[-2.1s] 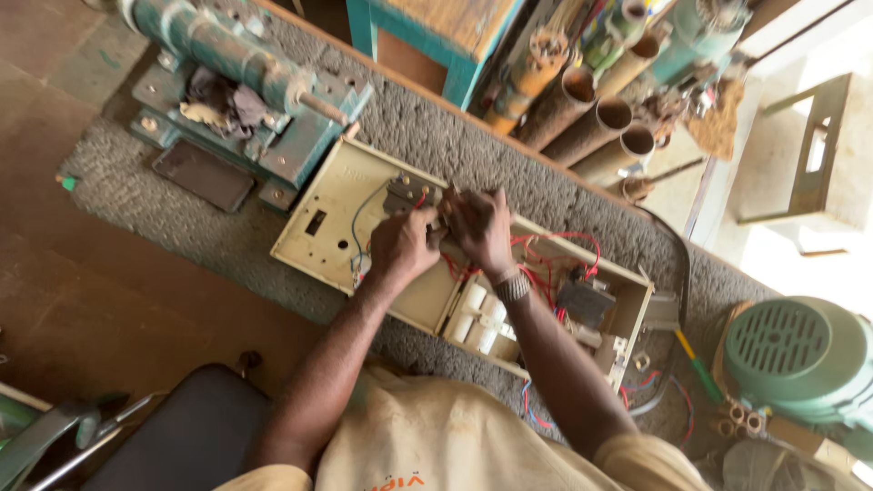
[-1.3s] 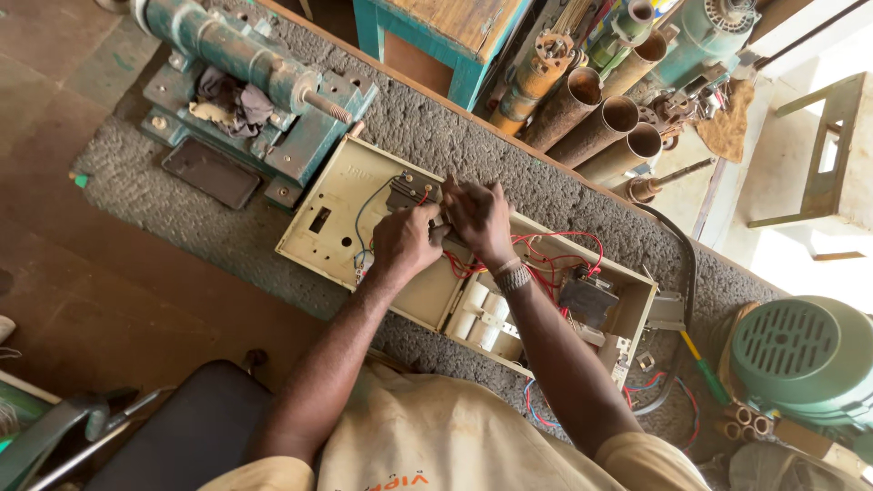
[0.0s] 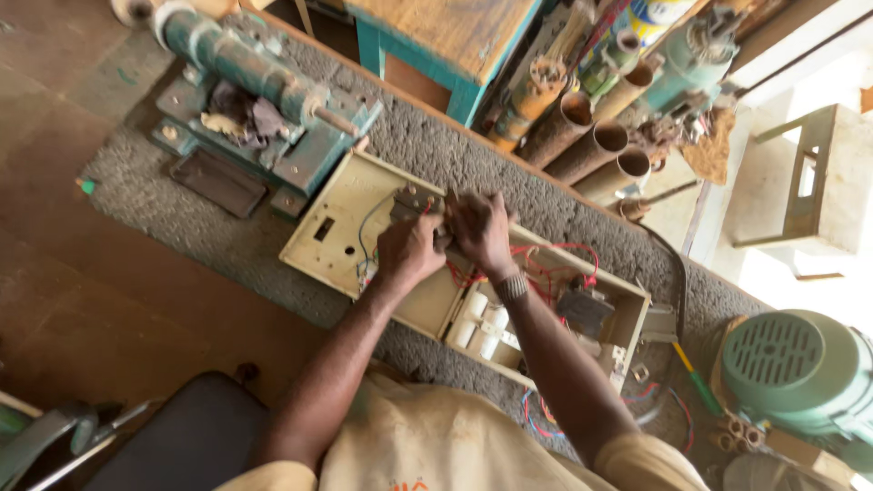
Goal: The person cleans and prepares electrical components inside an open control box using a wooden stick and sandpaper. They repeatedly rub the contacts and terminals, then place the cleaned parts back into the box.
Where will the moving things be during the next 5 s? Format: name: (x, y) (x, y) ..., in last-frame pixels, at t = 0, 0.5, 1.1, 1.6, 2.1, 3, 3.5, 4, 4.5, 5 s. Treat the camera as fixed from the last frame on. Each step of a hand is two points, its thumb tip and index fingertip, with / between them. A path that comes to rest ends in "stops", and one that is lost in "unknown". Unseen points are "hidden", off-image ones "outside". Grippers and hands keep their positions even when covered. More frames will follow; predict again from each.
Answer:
brown sandpaper strip: (452, 200) (454, 213) (475, 199) (453, 197) (454, 206) (458, 206) (459, 212) (447, 192) (454, 216) (459, 208)
right hand: (452, 216)/(452, 206) (452, 217)/(460, 211) (473, 208)/(473, 209) (453, 213)/(460, 209) (456, 215)/(454, 203) (457, 215)/(455, 197) (457, 219)/(456, 206) (449, 211)/(456, 210) (456, 222)/(456, 209) (456, 214)/(458, 196)

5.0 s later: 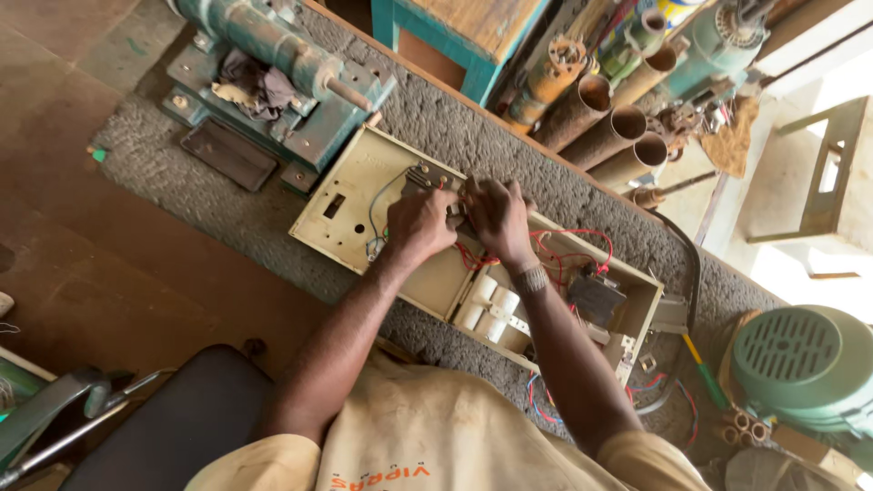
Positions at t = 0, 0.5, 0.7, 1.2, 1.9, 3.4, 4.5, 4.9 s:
small dark contact block with three metal contacts: (454, 213) (457, 210) (457, 211) (455, 207) (452, 213) (475, 227) (466, 237) (458, 227)
brown sandpaper strip: (471, 188) (478, 175) (471, 183) (465, 176) (464, 190) (516, 222) (503, 229) (502, 229)
left hand: (451, 221)/(451, 205) (451, 229)/(451, 207) (455, 224)/(454, 205) (450, 225)/(454, 201) (447, 228)/(444, 211) (474, 231)/(487, 199) (478, 247)/(474, 226) (473, 240)/(454, 207)
right hand: (468, 194)/(470, 176) (475, 184)/(482, 194) (470, 193)/(478, 193) (467, 190)/(470, 185) (464, 196)/(468, 187) (512, 228)/(512, 237) (501, 235)/(501, 240) (500, 236)/(500, 239)

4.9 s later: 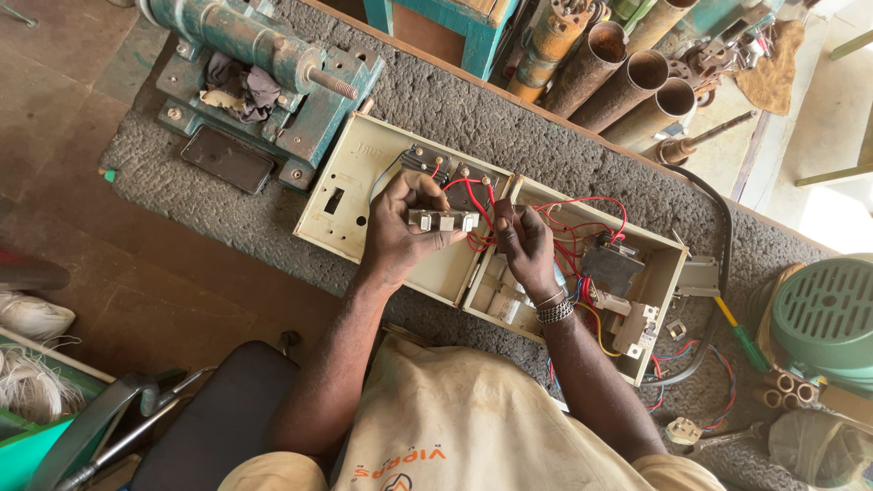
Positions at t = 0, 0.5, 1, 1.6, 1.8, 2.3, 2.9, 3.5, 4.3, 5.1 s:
small dark contact block with three metal contacts: (445, 221) (446, 220) (437, 212) (453, 204) (453, 186) (450, 192) (438, 202) (440, 203) (443, 206) (444, 212)
brown sandpaper strip: (503, 213) (504, 212) (505, 212) (504, 211) (504, 207) (498, 186) (435, 171) (442, 175) (446, 189) (448, 187)
left hand: (462, 232)/(438, 200) (456, 230)/(448, 212) (435, 215)/(433, 189) (451, 211)/(454, 189) (458, 195)/(452, 180) (448, 205)/(442, 192) (445, 214)/(436, 186) (447, 216)/(439, 185) (446, 209)/(434, 195) (447, 214)/(438, 201)
right hand: (501, 220)/(502, 223) (501, 221)/(501, 222) (501, 219)/(503, 224) (501, 220)/(503, 223) (502, 217)/(504, 221) (495, 194)/(501, 205) (442, 191)/(446, 179) stops

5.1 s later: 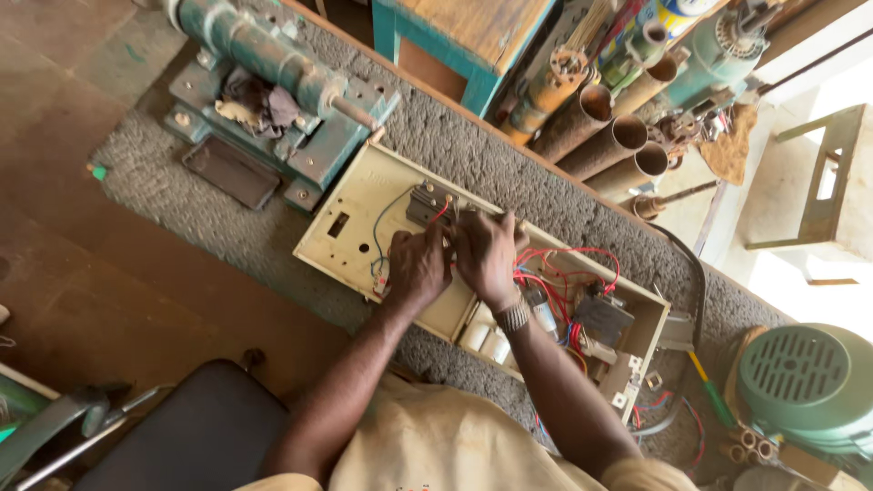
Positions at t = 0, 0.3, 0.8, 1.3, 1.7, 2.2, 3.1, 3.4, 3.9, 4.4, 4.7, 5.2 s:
brown sandpaper strip: (458, 218) (466, 227) (463, 224) (453, 200) (458, 219) (454, 204) (461, 225) (462, 227) (452, 208) (505, 187) (506, 196) (507, 197)
left hand: (451, 243)/(444, 230) (451, 241)/(440, 226) (455, 252)/(442, 225) (448, 246)/(442, 229) (452, 240)/(442, 225) (443, 247)/(436, 221) (448, 240)/(438, 228) (450, 240)/(439, 226) (444, 235)/(436, 224) (462, 238)/(446, 218) (470, 239)/(465, 212) (468, 239)/(462, 217)
right hand: (454, 219)/(455, 212) (452, 220)/(456, 215) (465, 225)/(463, 216) (459, 224)/(458, 216) (451, 218)/(454, 206) (457, 218)/(458, 210) (458, 225)/(457, 211) (453, 221)/(454, 214) (447, 218)/(448, 202) (505, 194)/(501, 208) (508, 202)/(504, 216) (509, 206)/(509, 223)

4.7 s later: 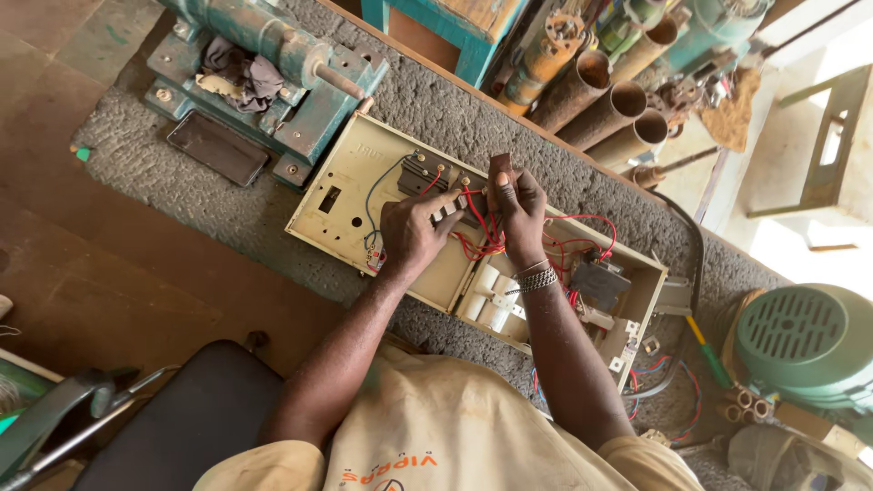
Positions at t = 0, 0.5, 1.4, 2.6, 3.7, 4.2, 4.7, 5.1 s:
brown sandpaper strip: (499, 168) (500, 169) (453, 177) (450, 161) (488, 205) (448, 176) (448, 158) (450, 165)
left hand: (464, 214)/(458, 186) (462, 214)/(456, 192) (451, 213)/(443, 192) (456, 215)/(447, 204) (455, 208)/(442, 191) (447, 213)/(444, 195) stops
right hand: (502, 174)/(498, 189) (503, 178)/(503, 196) (453, 189)/(456, 190) (459, 189)/(462, 182) (486, 210)/(489, 208) (443, 201)/(449, 188) (453, 179)/(457, 172) (452, 184)/(457, 174)

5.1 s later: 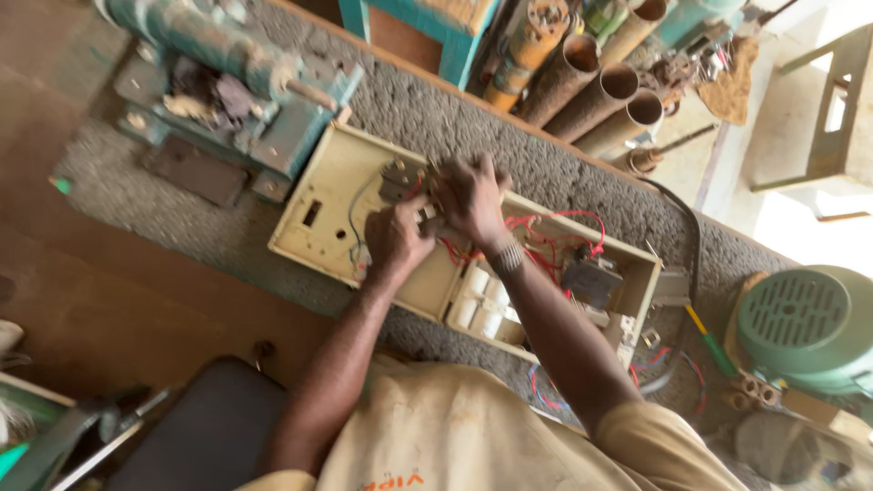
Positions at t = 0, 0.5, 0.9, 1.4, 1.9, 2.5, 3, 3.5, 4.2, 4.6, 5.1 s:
brown sandpaper strip: (435, 173) (426, 165) (439, 179) (426, 170) (441, 192) (442, 174) (429, 168) (437, 192) (431, 182) (441, 196) (426, 169)

